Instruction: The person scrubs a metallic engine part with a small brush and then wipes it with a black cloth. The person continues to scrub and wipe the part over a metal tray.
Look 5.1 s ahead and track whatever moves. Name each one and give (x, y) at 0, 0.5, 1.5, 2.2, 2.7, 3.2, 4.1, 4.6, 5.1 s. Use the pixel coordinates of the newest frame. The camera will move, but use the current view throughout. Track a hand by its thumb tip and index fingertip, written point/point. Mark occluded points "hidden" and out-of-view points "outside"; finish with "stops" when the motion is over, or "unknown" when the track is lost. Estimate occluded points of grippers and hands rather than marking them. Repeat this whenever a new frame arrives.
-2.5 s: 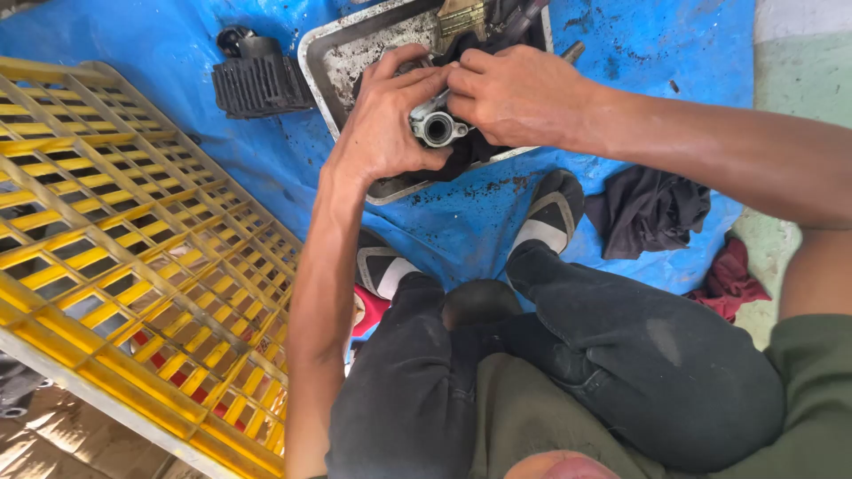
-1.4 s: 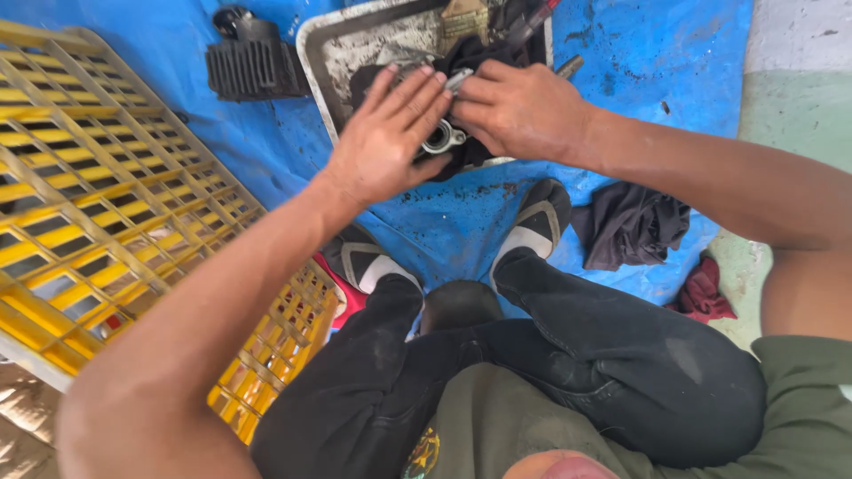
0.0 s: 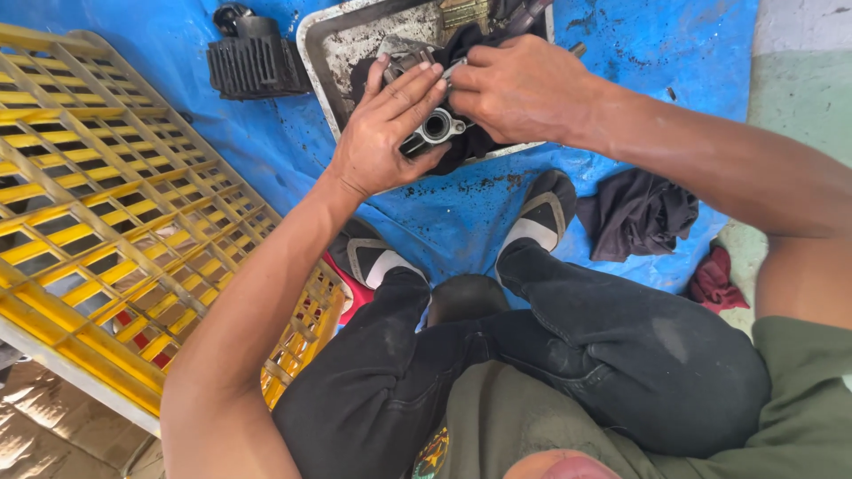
left hand: (441, 147)/(446, 85) (440, 148)/(442, 86) (439, 143)/(442, 79) (439, 141)/(440, 82) (440, 141)/(440, 82) (440, 141)/(439, 82) (438, 141)/(437, 79) (439, 143)/(420, 62) (438, 141)/(423, 67)
right hand: (478, 122)/(474, 105) (462, 110)/(463, 94) (474, 104)/(462, 81) (469, 105)/(453, 90) (460, 98)/(452, 86) (454, 95)/(457, 83) (463, 80)/(463, 75) (455, 102)/(442, 84) (463, 112)/(445, 92)

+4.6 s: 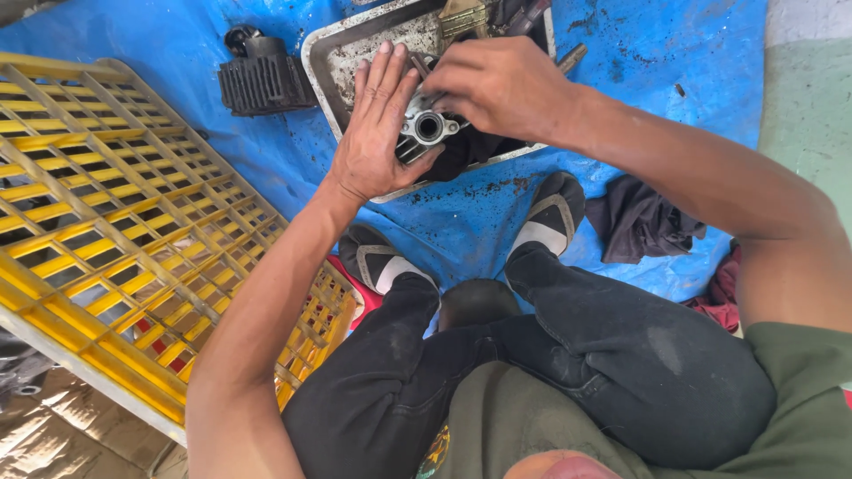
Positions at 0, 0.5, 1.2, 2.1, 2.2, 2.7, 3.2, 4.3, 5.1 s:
right hand: (447, 108)/(433, 91) (456, 117)/(437, 98) (452, 118)/(434, 102) (446, 115)/(436, 101) (449, 120)/(430, 101) (474, 92)/(455, 48) (445, 120)/(423, 98) (452, 122)/(437, 109) (456, 120)/(443, 108)

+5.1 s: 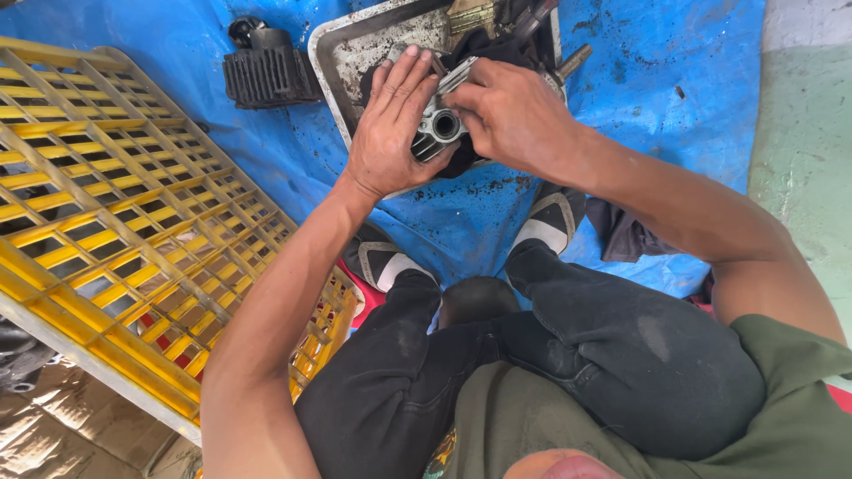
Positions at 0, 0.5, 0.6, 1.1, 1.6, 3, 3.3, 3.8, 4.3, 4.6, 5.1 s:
right hand: (465, 117)/(452, 104) (477, 115)/(456, 98) (469, 121)/(446, 104) (484, 112)/(463, 95) (478, 120)/(448, 105) (462, 108)/(452, 88) (459, 107)/(448, 90) (465, 106)/(452, 89) (468, 108)/(455, 88) (466, 110)/(458, 93) (455, 113)/(447, 95)

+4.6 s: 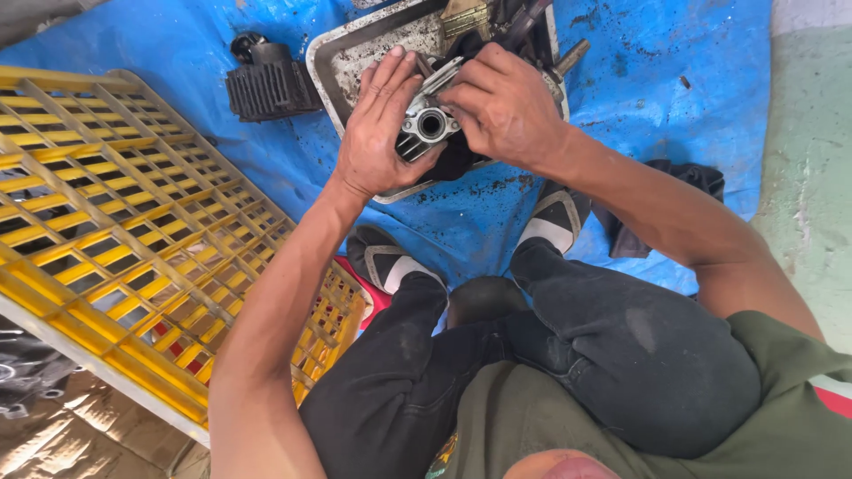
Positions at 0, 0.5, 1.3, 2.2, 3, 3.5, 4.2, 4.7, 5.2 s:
right hand: (455, 114)/(445, 97) (444, 117)/(435, 100) (481, 91)/(475, 65) (464, 111)/(449, 102) (468, 98)/(460, 89) (464, 100)/(454, 90) (467, 109)/(455, 98) (474, 112)/(461, 105) (475, 120)/(471, 108)

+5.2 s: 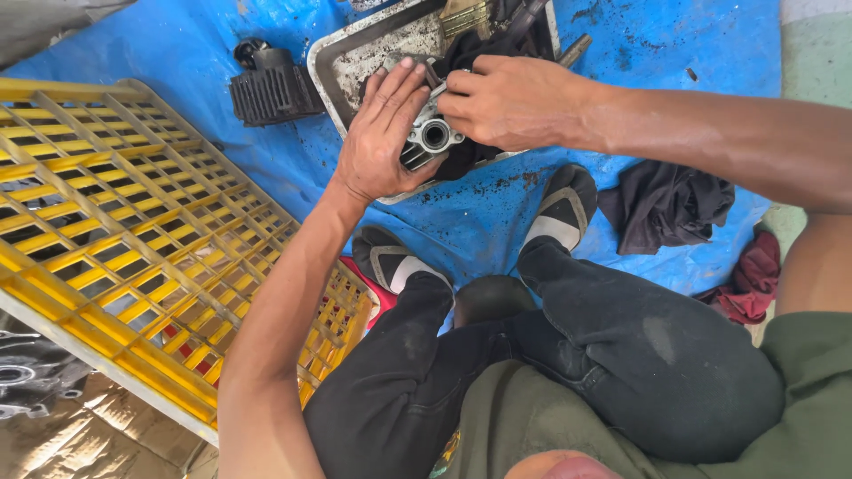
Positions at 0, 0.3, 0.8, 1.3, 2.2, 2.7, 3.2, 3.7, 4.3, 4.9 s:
right hand: (476, 123)/(472, 112) (481, 130)/(468, 115) (477, 130)/(464, 113) (475, 131)/(468, 115) (472, 125)/(468, 112) (484, 120)/(476, 109) (474, 122)/(464, 110) (494, 130)/(490, 119) (501, 138)/(498, 124) (502, 135)/(477, 127)

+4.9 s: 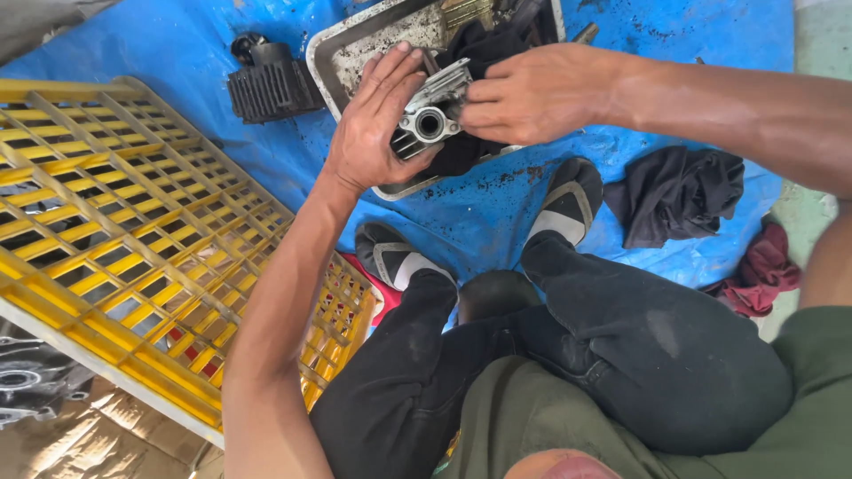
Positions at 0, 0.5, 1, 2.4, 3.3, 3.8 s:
right hand: (500, 124)/(475, 116) (499, 118)/(472, 112) (487, 126)/(448, 103) (464, 122)/(460, 107) (467, 115)/(471, 105) (470, 109)/(465, 102)

